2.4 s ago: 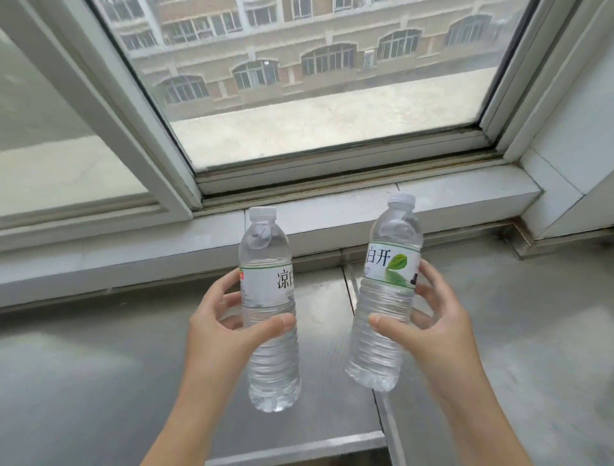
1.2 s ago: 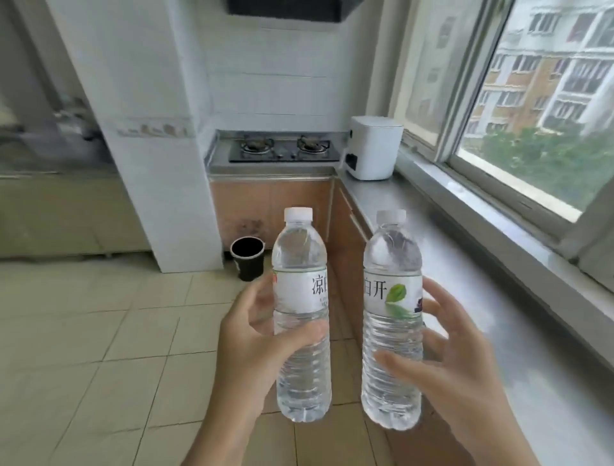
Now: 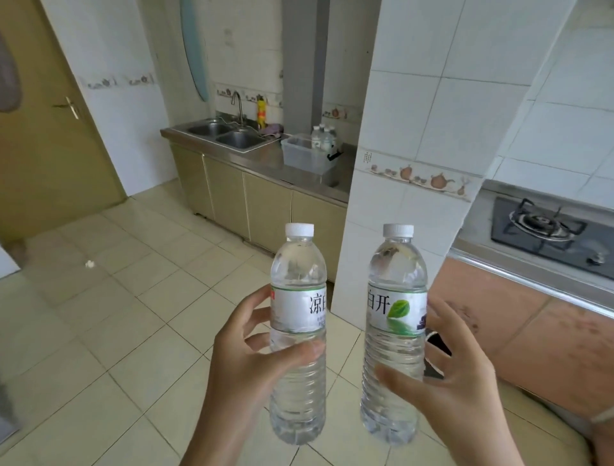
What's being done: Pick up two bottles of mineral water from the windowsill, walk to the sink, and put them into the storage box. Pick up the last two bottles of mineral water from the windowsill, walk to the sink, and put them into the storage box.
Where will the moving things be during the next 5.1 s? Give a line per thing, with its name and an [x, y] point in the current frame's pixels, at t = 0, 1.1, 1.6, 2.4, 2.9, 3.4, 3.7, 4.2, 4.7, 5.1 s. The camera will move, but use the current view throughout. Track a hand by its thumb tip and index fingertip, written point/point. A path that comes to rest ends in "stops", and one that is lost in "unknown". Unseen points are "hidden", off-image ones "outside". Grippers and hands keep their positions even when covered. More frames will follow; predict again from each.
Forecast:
clear water bottle with white cap: [297, 334] [271, 132] [294, 118] [315, 126] [313, 138] [313, 145] [313, 145] [312, 146] [312, 146] hidden
clear water bottle with green leaf label: [394, 334] [299, 134] [314, 124] [326, 128] [322, 135] [323, 148] [322, 148] [320, 144] [320, 144] hidden
left hand: [321, 358]/[280, 286] [277, 135]/[267, 120] [298, 123]/[292, 108] [316, 129]/[315, 123] [313, 143]/[312, 135] [313, 150]/[312, 140] [315, 149]/[313, 143] [314, 138]/[313, 130] [325, 137]/[333, 134] [315, 165]/[329, 168]
right hand: [374, 388]/[413, 300] [293, 148]/[304, 123] [307, 134]/[319, 117] [317, 134]/[331, 123] [314, 139]/[326, 131] [316, 151]/[329, 144] [315, 150]/[327, 143] [316, 143]/[328, 140] [327, 140]/[337, 140] [314, 167]/[326, 174]

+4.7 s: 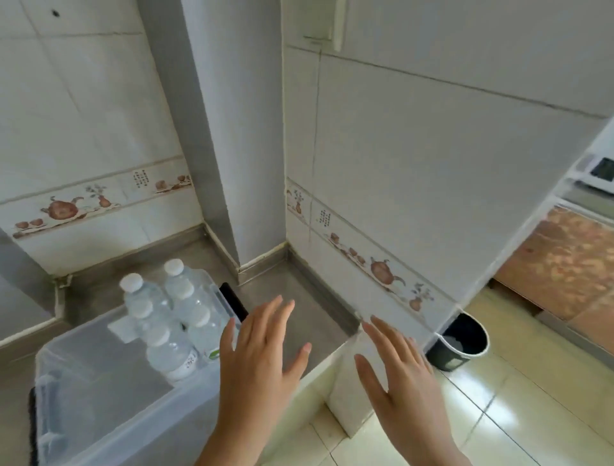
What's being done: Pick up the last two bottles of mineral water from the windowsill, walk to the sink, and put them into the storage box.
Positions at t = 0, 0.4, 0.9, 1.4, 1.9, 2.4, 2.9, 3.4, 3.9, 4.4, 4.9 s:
left hand: [308, 344]/[292, 307] outside/[536, 433] outside outside outside outside unknown
right hand: [358, 356]/[361, 323] outside outside outside outside unknown

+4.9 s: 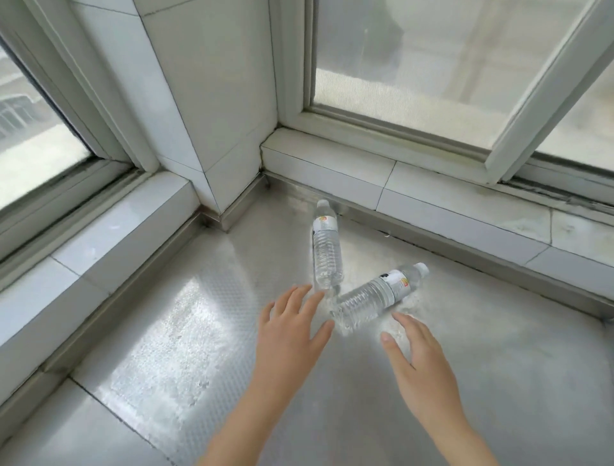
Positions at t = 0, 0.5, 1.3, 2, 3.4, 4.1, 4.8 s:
clear water bottle with white cap: [326, 248] [327, 245] [325, 260] outside hidden hidden hidden
clear water bottle with black-marked label: [378, 297] [377, 296] [379, 303] outside hidden hidden hidden
left hand: [330, 320]/[322, 296] [345, 242]/[316, 223] [337, 262]/[320, 228] outside unknown
right hand: [385, 335]/[391, 311] [366, 284]/[393, 283] [363, 303]/[403, 277] outside unknown

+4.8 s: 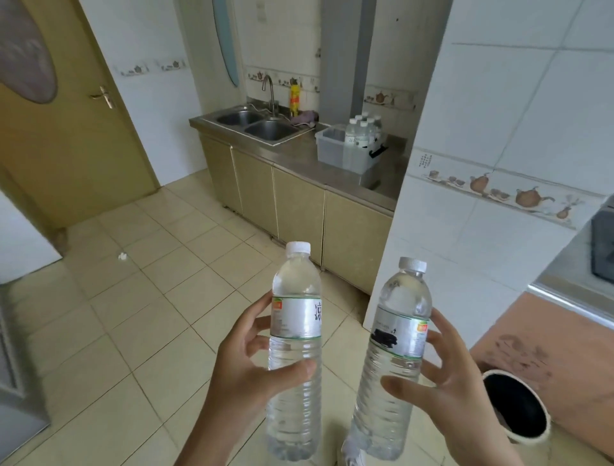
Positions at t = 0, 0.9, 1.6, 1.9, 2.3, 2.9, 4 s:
clear water bottle with white cap: [295, 352] [294, 151] [323, 115] [337, 98] [351, 110] [356, 127] [356, 129]
clear water bottle with black-marked label: [393, 359] [330, 156] [343, 112] [344, 106] [343, 113] [342, 130] [348, 131]
left hand: [314, 378]/[281, 295] [301, 150]/[287, 128] [328, 112]/[319, 101] [339, 103]/[335, 83] [352, 107]/[355, 103] [354, 127]/[359, 120] [346, 140]/[356, 133]
right hand: [380, 394]/[417, 308] [325, 168]/[338, 140] [336, 121]/[354, 100] [337, 114]/[355, 95] [334, 118]/[352, 108] [339, 135]/[350, 123] [345, 131]/[351, 117]

